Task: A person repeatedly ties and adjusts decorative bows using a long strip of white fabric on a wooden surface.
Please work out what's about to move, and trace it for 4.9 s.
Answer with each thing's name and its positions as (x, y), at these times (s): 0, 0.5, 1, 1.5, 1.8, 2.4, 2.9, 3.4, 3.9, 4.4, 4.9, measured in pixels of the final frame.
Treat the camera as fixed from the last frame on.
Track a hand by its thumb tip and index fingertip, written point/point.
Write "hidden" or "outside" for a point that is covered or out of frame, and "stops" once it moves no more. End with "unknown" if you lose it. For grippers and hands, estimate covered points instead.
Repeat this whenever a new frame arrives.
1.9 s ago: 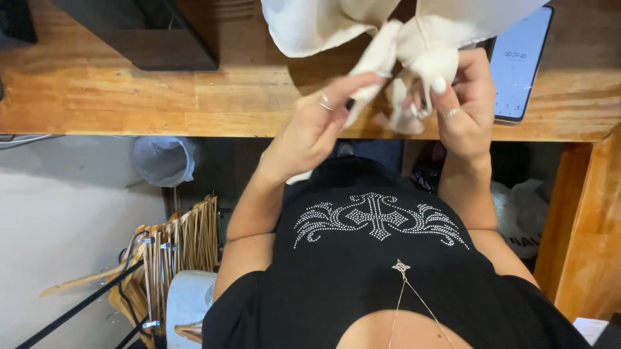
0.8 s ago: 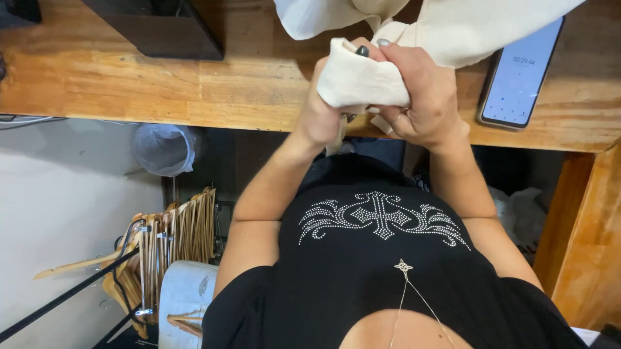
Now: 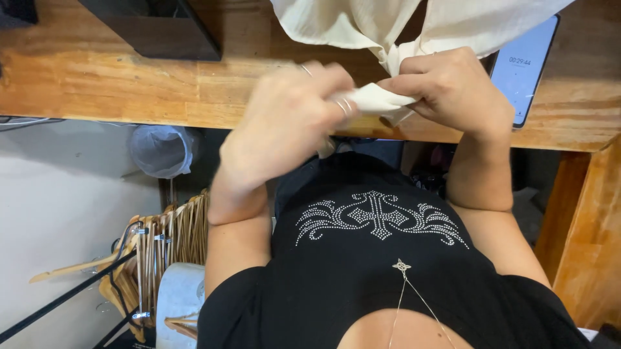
cream-white fabric garment with long ties: (403, 50) (411, 63) (408, 47) (398, 51) (403, 50) (409, 45) (403, 53) (408, 50) (403, 54) (403, 57) (441, 40)
left hand: (343, 105)/(341, 108) (389, 83)/(410, 36) (380, 74)/(389, 50) (368, 71)/(357, 16) (372, 81)/(391, 75) (377, 80)/(403, 48) (384, 63)/(341, 20) (370, 80)/(340, 53) (362, 103)/(372, 98) (365, 85)/(373, 81) (194, 36)/(173, 25)
right hand: (414, 79)/(386, 90) (431, 82)/(431, 89) (415, 77)/(409, 61) (408, 95)/(396, 100) (433, 56)/(417, 62) (423, 60)/(429, 60) (486, 64)/(498, 67) (503, 58)/(514, 62) (471, 51)/(460, 51) (429, 69)/(433, 67) (510, 81)/(518, 86)

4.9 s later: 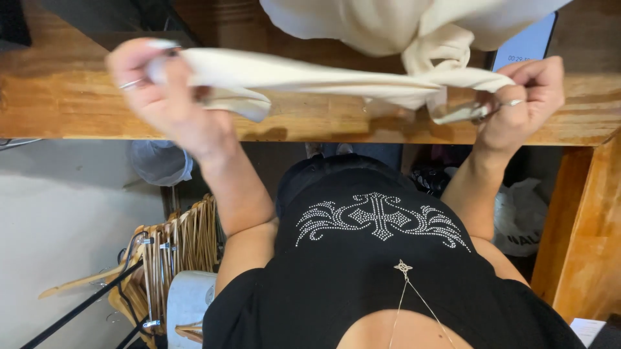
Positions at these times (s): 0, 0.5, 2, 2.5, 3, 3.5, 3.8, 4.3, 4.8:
cream-white fabric garment with long ties: (432, 53) (402, 48) (401, 50) (401, 50) (390, 57) (413, 39) (409, 60) (400, 57) (393, 65)
left hand: (186, 64)/(164, 57) (203, 87)/(190, 81) (359, 85)/(385, 90) (399, 144)/(377, 125) (359, 94)/(364, 111) (421, 126)/(410, 45) (404, 85)/(403, 38) (380, 67)/(389, 50) (385, 98)/(400, 42)
right hand: (503, 85)/(512, 89) (550, 124)/(574, 103) (434, 64)/(442, 16) (414, 71)/(409, 66) (388, 104)/(378, 103) (413, 81)/(409, 86) (416, 83)/(419, 65) (417, 81)/(402, 96) (412, 50)/(408, 55)

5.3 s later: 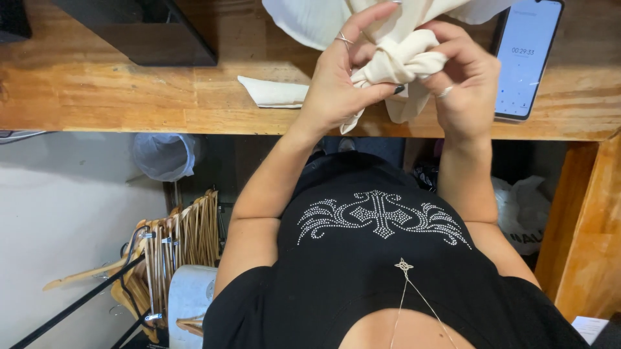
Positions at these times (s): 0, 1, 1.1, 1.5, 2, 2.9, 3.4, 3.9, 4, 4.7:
cream-white fabric garment with long ties: (393, 56) (400, 51) (402, 49) (407, 41) (407, 28) (423, 39) (402, 43) (415, 29) (413, 23) (407, 19)
left hand: (397, 86)/(394, 8) (333, 32)/outside (329, 28)/outside (353, 71)/(342, 58) (374, 79)/(368, 82) (264, 27)/(270, 29) (87, 77)/(54, 67) (226, 39)/(216, 26) (329, 66)/(319, 46) (314, 46)/(316, 20)
right hand: (418, 68)/(424, 58) (486, 66)/(511, 64) (490, 64)/(515, 64) (449, 89)/(466, 72) (489, 33)/(480, 33) (475, 42)/(477, 41) (540, 62)/(542, 60) outside (615, 81)/(596, 51) (512, 47)/(494, 55)

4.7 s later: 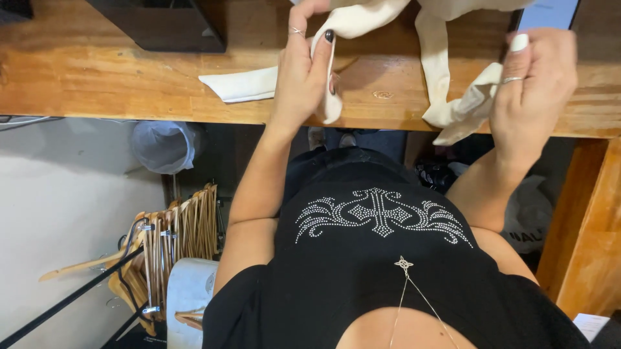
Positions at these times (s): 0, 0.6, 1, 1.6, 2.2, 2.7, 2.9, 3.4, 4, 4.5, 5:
cream-white fabric garment with long ties: (422, 10) (427, 33) (409, 29) (428, 33) (422, 27) (420, 35) (418, 35) (435, 30) (413, 43) stops
left hand: (325, 35)/(328, 9) (402, 68)/(416, 62) (362, 67)/(385, 54) (409, 97)/(381, 69) (385, 126)/(400, 130) (391, 85)/(374, 89) (373, 32)/(393, 35) (426, 114)/(425, 44) (402, 69)/(400, 46) (403, 86)/(404, 58) (394, 78)/(397, 74)
right hand: (529, 39)/(508, 49) (592, 121)/(543, 127) (430, 61)/(418, 44) (520, 41)/(498, 19) (418, 79)/(385, 63) (432, 89)/(423, 95) (427, 86)/(425, 87) (425, 83)/(434, 92) (427, 101)/(419, 104) (419, 62)/(419, 43) (442, 66)/(428, 44)

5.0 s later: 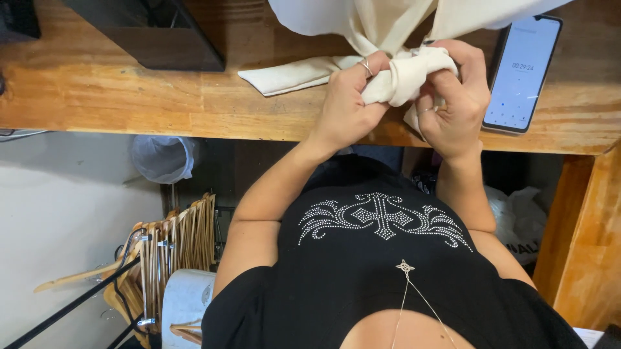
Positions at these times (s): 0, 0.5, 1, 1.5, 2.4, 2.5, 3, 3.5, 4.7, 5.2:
cream-white fabric garment with long ties: (406, 66) (404, 66) (411, 70) (402, 68) (400, 45) (399, 44) (411, 25) (412, 34) (416, 58) (471, 41)
left hand: (389, 97)/(391, 93) (400, 106)/(415, 29) (417, 129)/(403, 49) (352, 89)/(382, 50) (326, 85)/(338, 65) (326, 79)/(338, 73) (335, 66)/(332, 42) (369, 78)/(357, 86) (261, 44)/(293, 36) (65, 95)/(24, 53)
right hand: (435, 85)/(421, 65) (419, 94)/(418, 85) (452, 95)/(460, 83) (475, 90)/(476, 85) (485, 86)/(483, 91) (461, 86)/(461, 92) (473, 42)/(469, 33) (457, 39)/(441, 23) (564, 103)/(560, 107) unknown

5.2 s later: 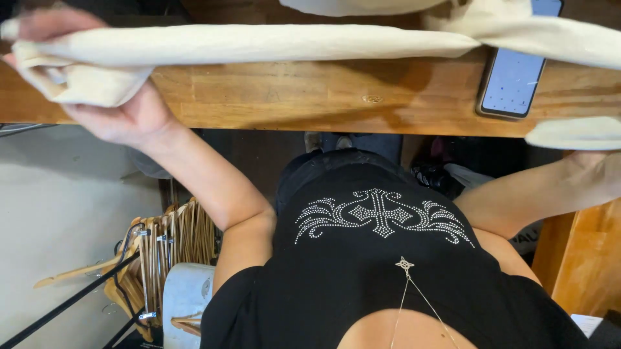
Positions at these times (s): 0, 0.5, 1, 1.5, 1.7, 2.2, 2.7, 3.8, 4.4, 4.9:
cream-white fabric garment with long ties: (471, 29) (414, 14) (417, 10) (417, 45) (415, 48) (411, 42) (401, 50) (411, 47) (397, 45) (391, 42)
left hand: (51, 90)/(7, 45) (169, 83)/(200, 49) (319, 69)/(317, 53) (309, 72)/(314, 61) (281, 61)/(273, 31) (401, 129)/(425, 92) (342, 88)/(372, 82) (394, 105)/(387, 95) (360, 134)/(371, 132) (369, 45)/(374, 35)

